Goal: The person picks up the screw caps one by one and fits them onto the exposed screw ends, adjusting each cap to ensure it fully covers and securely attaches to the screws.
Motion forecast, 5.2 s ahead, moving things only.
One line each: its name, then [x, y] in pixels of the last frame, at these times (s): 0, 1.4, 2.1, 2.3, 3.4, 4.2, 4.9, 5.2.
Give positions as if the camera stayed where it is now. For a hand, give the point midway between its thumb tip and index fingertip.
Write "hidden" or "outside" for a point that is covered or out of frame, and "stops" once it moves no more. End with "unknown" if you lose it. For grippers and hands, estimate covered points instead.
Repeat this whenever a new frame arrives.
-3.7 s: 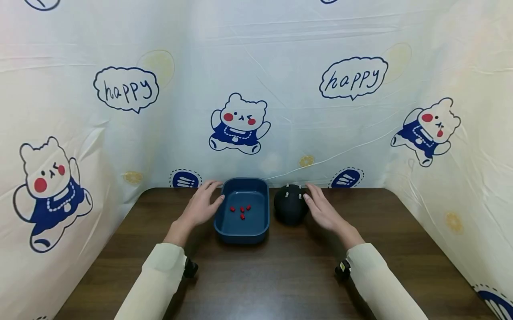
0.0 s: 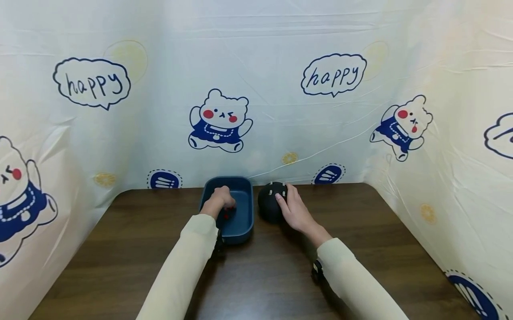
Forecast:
red screw cap: hidden [243, 204] [246, 197] [247, 195] [255, 189] [264, 184] [271, 182] [273, 182]
left hand: [225, 204] [237, 200] [239, 194] [240, 192] [247, 186] [257, 182] [264, 177] [266, 177]

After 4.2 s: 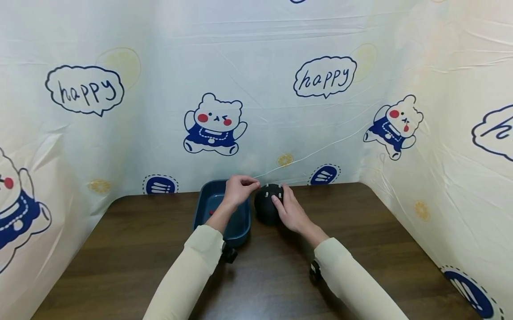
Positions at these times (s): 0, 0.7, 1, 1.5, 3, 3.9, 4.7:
red screw cap: [260, 186] [266, 184] [268, 184] hidden hidden hidden [279, 185]
left hand: [252, 184] [259, 179] [261, 179] [266, 179] [272, 182] [273, 184] [261, 183]

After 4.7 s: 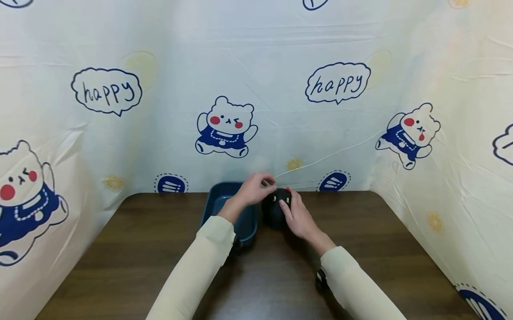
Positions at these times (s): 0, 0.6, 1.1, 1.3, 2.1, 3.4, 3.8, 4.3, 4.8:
left hand: [270, 186] [250, 191] [236, 196] [232, 197] [225, 210] [231, 219] [229, 222] [230, 224] [234, 225]

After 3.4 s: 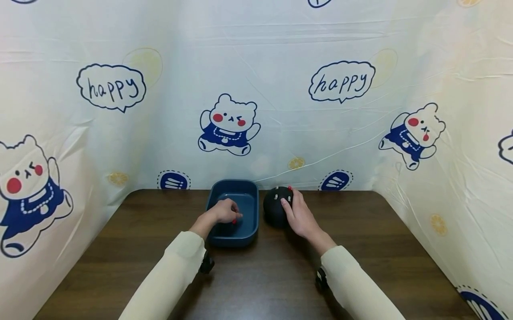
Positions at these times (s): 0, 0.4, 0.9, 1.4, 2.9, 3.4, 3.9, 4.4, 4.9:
red screw cap: [235, 220] [238, 220] hidden hidden [254, 194] [261, 188] [269, 187] [274, 186] [279, 187]
left hand: [232, 216] [231, 220] [232, 222] [235, 222] [246, 191] [254, 183] [262, 182] [268, 183] [273, 184]

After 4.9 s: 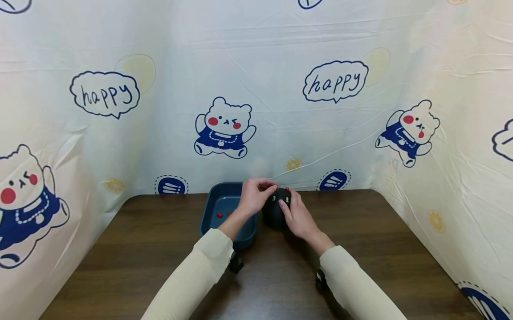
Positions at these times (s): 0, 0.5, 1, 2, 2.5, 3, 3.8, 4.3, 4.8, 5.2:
red screw cap: [276, 188] [281, 190] [286, 192] [287, 196] stops
left hand: [270, 186] [274, 188] [278, 190] [280, 195] [281, 197] [280, 195] [251, 192] [239, 197] [231, 200] [230, 205]

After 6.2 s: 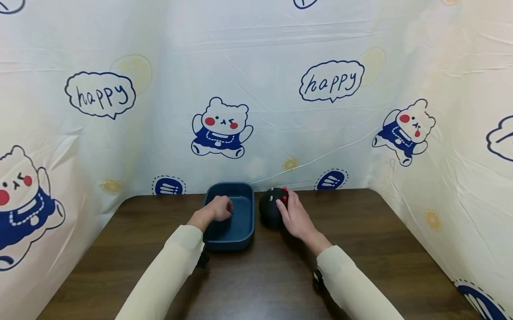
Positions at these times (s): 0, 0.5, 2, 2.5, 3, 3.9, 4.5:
red screw cap: hidden hidden [243, 219] [245, 213] [248, 208] [256, 193] [263, 190]
left hand: [224, 214] [224, 217] [236, 214] [239, 209] [241, 205] [248, 190] [254, 188]

